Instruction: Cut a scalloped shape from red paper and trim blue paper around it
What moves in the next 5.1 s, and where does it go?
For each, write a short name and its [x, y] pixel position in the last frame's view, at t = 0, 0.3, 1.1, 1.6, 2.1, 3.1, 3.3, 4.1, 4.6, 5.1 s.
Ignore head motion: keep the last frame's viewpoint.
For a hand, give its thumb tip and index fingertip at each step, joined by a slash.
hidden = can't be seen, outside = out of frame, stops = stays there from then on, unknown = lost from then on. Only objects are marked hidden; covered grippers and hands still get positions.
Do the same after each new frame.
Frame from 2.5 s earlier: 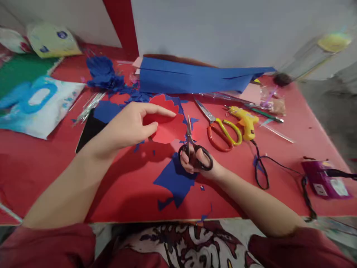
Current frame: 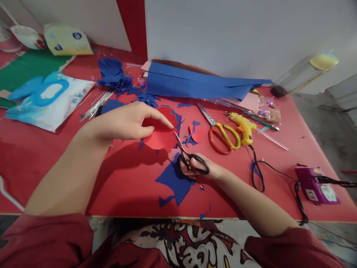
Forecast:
black-handled scissors: [186, 153] [186, 153] [184, 157] [184, 156] [186, 156] [189, 151] [189, 152] [192, 154] [190, 154] [192, 150]
red scalloped paper with blue backing: [160, 130] [160, 131] [159, 135] [159, 134] [159, 132] [161, 127] [164, 129] [168, 133] [168, 135] [171, 132]
left hand: [148, 129]/[168, 130] [148, 130]/[169, 130] [148, 133]/[170, 133] [147, 132]/[169, 132] [146, 131]/[169, 132] [151, 128]/[170, 123] [152, 130]/[174, 129] [157, 134]/[177, 134] [155, 135]/[178, 136] [160, 133]/[177, 131]
right hand: [192, 160]/[187, 172] [192, 161]/[187, 171] [191, 166]/[189, 174] [190, 164]/[188, 172] [192, 165]/[189, 173] [193, 158]/[186, 166] [195, 161]/[189, 169] [199, 163]/[189, 170] [199, 162]/[189, 172] [199, 155]/[186, 166]

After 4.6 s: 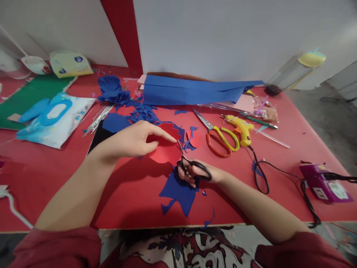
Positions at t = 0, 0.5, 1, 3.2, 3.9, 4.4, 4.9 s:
black-handled scissors: [187, 161] [189, 156] [193, 152] [195, 147] [194, 149] [193, 148] [191, 150]
red scalloped paper with blue backing: [164, 144] [167, 141] [173, 138] [177, 137] [174, 137] [173, 137] [171, 137]
left hand: [151, 146]/[175, 144] [157, 143]/[174, 139] [165, 139]/[179, 134] [173, 140]/[182, 129] [166, 141]/[180, 131] [166, 140]/[179, 130] [162, 139]/[176, 135]
right hand: [195, 169]/[188, 178] [195, 162]/[185, 173] [201, 156]/[187, 171] [199, 149]/[190, 163] [198, 151]/[186, 166] [197, 152]/[188, 165] [196, 154]/[186, 167]

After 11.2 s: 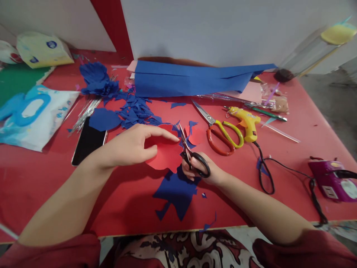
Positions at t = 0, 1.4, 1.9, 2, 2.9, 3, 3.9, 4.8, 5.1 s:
black-handled scissors: [189, 151] [189, 149] [188, 157] [188, 157] [187, 155] [187, 154] [192, 152] [203, 148] [201, 147]
red scalloped paper with blue backing: [165, 150] [164, 150] [163, 151] [163, 152] [160, 155] [160, 155] [173, 172] [180, 160] [179, 161]
left hand: [152, 147]/[177, 141] [151, 149]/[177, 143] [148, 148]/[175, 143] [148, 149]/[176, 145] [146, 150]/[174, 147] [146, 149]/[174, 148] [163, 166]/[185, 166] [186, 164]/[180, 175] [181, 164]/[175, 180]
right hand: [191, 159]/[190, 170] [193, 153]/[185, 168] [195, 169]/[183, 176] [193, 167]/[185, 176] [191, 165]/[190, 174] [190, 164]/[191, 173] [175, 173]/[185, 167] [182, 160]/[185, 155] [181, 159]/[185, 157]

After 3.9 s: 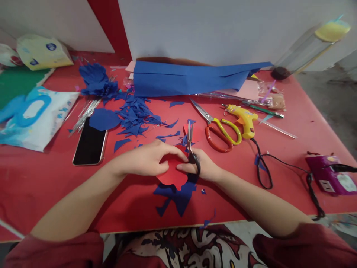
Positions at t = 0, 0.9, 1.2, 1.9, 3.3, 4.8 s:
black-handled scissors: [191, 149] [201, 145] [199, 144] [198, 141] [191, 167] [192, 168]
red scalloped paper with blue backing: [172, 168] [179, 157] [178, 158] [168, 152] stops
left hand: [162, 163]/[184, 162] [185, 160]/[179, 171] [180, 161]/[175, 177] [169, 156]/[163, 173] [167, 157]/[160, 175] [168, 158]/[161, 174]
right hand: [174, 169]/[184, 164] [181, 156]/[184, 152] [180, 156]/[184, 154] [185, 153]/[193, 159] [200, 175]/[197, 185] [202, 178]/[204, 187]

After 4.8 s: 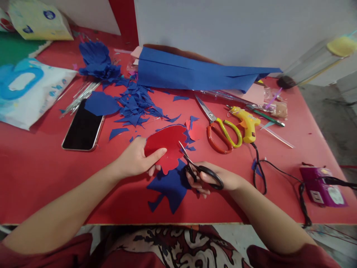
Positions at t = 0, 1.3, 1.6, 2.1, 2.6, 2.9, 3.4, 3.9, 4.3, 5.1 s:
black-handled scissors: [191, 165] [191, 164] [191, 160] [202, 140] [198, 135] [195, 138] [206, 144] [204, 160] [223, 145] [228, 149]
red scalloped paper with blue backing: [166, 147] [166, 147] [165, 142] [172, 150] [173, 153] [173, 159] [169, 152] [168, 140] [179, 151] [185, 155]
left hand: [166, 151]/[157, 168] [166, 152]/[156, 171] [167, 147]/[163, 164] [176, 154]/[170, 171] [176, 156]/[176, 157] [174, 152]/[173, 152] [166, 145]/[166, 146] [163, 130]/[165, 132] [177, 142]/[179, 141] [181, 145]/[183, 142]
right hand: [202, 175]/[202, 185] [202, 176]/[197, 186] [202, 173]/[190, 180] [182, 151]/[189, 153] [177, 149]/[191, 149] [178, 156]/[190, 153] [190, 154]/[197, 161] [217, 181]/[204, 182] [199, 156]/[199, 155] [201, 155]/[203, 161]

